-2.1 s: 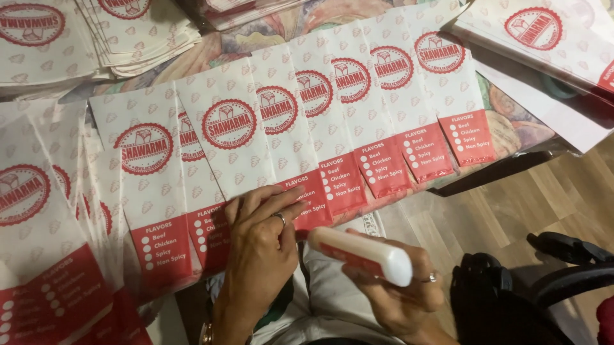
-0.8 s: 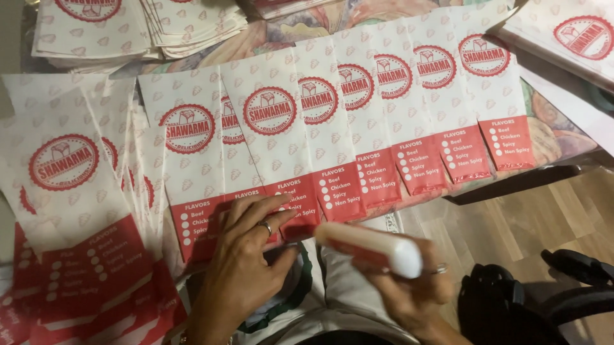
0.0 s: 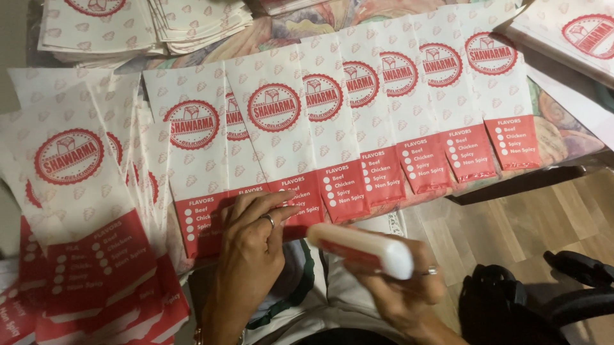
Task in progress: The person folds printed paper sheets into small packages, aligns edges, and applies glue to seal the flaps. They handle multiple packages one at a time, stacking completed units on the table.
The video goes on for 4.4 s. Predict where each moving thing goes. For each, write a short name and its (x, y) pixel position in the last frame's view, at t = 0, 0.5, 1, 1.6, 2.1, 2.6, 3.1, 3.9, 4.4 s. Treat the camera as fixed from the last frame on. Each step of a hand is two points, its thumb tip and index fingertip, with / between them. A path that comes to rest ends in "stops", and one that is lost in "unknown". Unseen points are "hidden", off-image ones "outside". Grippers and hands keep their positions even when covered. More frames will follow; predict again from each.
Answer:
white glue bottle with red cap: (357, 249) (385, 249) (296, 258) (337, 249) (296, 253) (328, 251) (240, 263) (256, 252) (290, 246)
left hand: (277, 214)/(297, 211) (261, 224)/(261, 226) (247, 259)/(262, 225) (249, 234)/(259, 224) (224, 239)/(259, 223) (199, 240)/(199, 234) (197, 270)/(200, 234) (195, 248)/(201, 229) (167, 263)/(195, 242)
right hand: (352, 264)/(387, 237) (378, 262)/(415, 259) (299, 261)/(329, 267) (334, 264)/(371, 249) (298, 269)/(350, 273) (327, 266)/(365, 256) (244, 276)/(274, 252) (258, 265)/(288, 244) (292, 263)/(316, 246)

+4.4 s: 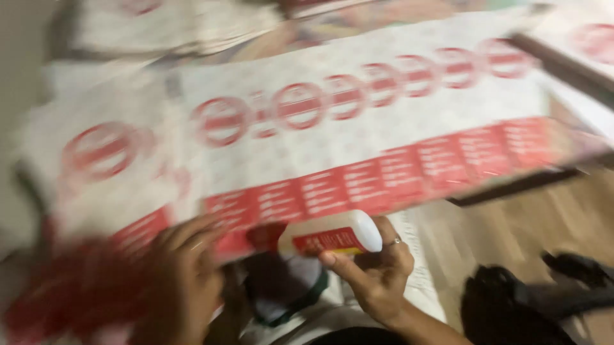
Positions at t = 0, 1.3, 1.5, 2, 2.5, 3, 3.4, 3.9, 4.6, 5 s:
white glue bottle with red cap: (328, 237) outside stops
red and white shawarma paper sleeve: (513, 91) (536, 97) (532, 99) (528, 98) (530, 97) (520, 96) (519, 96) (517, 95) (522, 98) (536, 95)
left hand: (199, 255)/(225, 235) (550, 176)/(548, 164) (552, 176)/(547, 167) (553, 173)/(549, 171) (557, 171)/(559, 172) (535, 161)/(531, 168) (535, 163)/(538, 152) (547, 168)/(546, 147) (533, 169)/(559, 152) (526, 178)/(523, 162)
right hand: (327, 255)/(348, 239) (594, 179)/(599, 164) (596, 179)/(592, 165) (594, 173)/(588, 168) (608, 174)/(599, 164) (593, 159)/(590, 161) (586, 152)/(595, 146) (575, 146)/(593, 146) (593, 146)/(603, 141) (575, 162)/(592, 140)

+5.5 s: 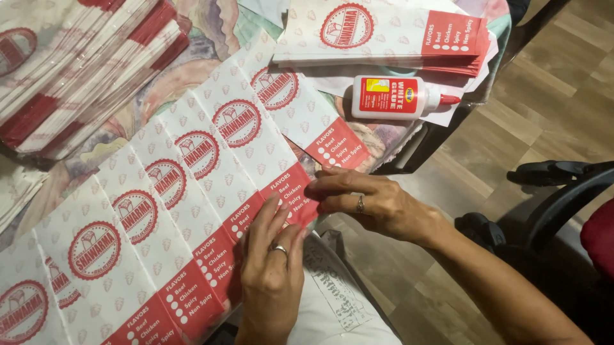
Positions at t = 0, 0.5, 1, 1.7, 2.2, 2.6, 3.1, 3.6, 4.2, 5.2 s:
left hand: (301, 226)/(292, 239) (292, 221)/(294, 229) (294, 221)/(276, 208) (293, 221)/(279, 210) (276, 246)/(274, 233) (263, 262)/(247, 253) (260, 266)/(257, 264) (249, 256)/(250, 261) (246, 262)/(236, 261) (217, 306)/(206, 294)
right hand: (337, 212)/(319, 208) (317, 205)/(320, 203) (300, 203)/(310, 186) (302, 200)/(306, 185) (332, 205)/(307, 198) (282, 259)/(266, 239) (294, 251)/(278, 243) (276, 241)/(277, 241) (270, 230)/(269, 227) (234, 303)/(214, 288)

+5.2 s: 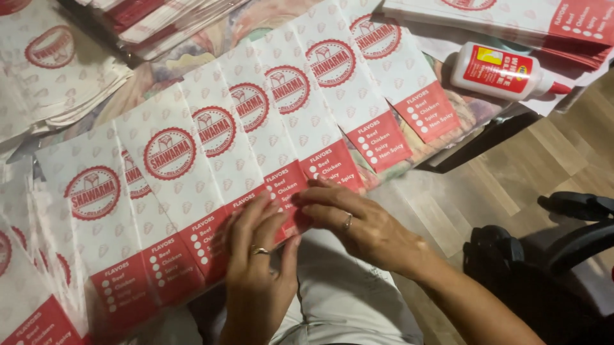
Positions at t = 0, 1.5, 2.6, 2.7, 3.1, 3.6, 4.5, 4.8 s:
left hand: (292, 228)/(285, 215) (292, 222)/(274, 208) (247, 256)/(245, 248) (249, 257)/(245, 251) (240, 245)/(236, 251) (243, 240)/(226, 238) (196, 284)/(184, 276) (195, 276)/(195, 278)
right hand: (311, 229)/(302, 208) (309, 204)/(306, 196) (280, 243)/(265, 238) (285, 238)/(266, 238) (265, 237)/(267, 238) (265, 232)/(267, 229) (223, 282)/(206, 267) (232, 270)/(218, 261)

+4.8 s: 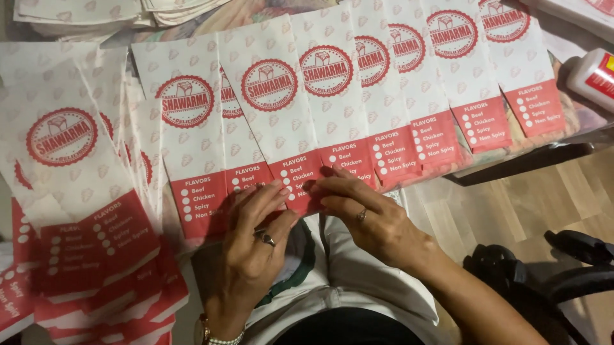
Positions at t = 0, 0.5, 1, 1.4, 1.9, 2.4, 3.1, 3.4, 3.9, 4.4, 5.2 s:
left hand: (292, 209)/(293, 209) (289, 204)/(286, 214) (286, 198)/(282, 194) (278, 219)/(278, 207) (241, 227)/(235, 220) (240, 219)/(235, 223) (224, 215)/(216, 212) (217, 236)/(221, 222) (189, 246)/(184, 227) (180, 246)/(187, 236) (190, 234)/(161, 230)
right hand: (328, 212)/(320, 199) (318, 193)/(323, 200) (315, 192)/(320, 187) (330, 188)/(317, 186) (271, 227)/(263, 215) (266, 214)/(267, 219) (252, 214)/(262, 203) (279, 203)/(259, 202) (210, 247)/(201, 234) (219, 240)/(206, 233) (199, 231)/(200, 225)

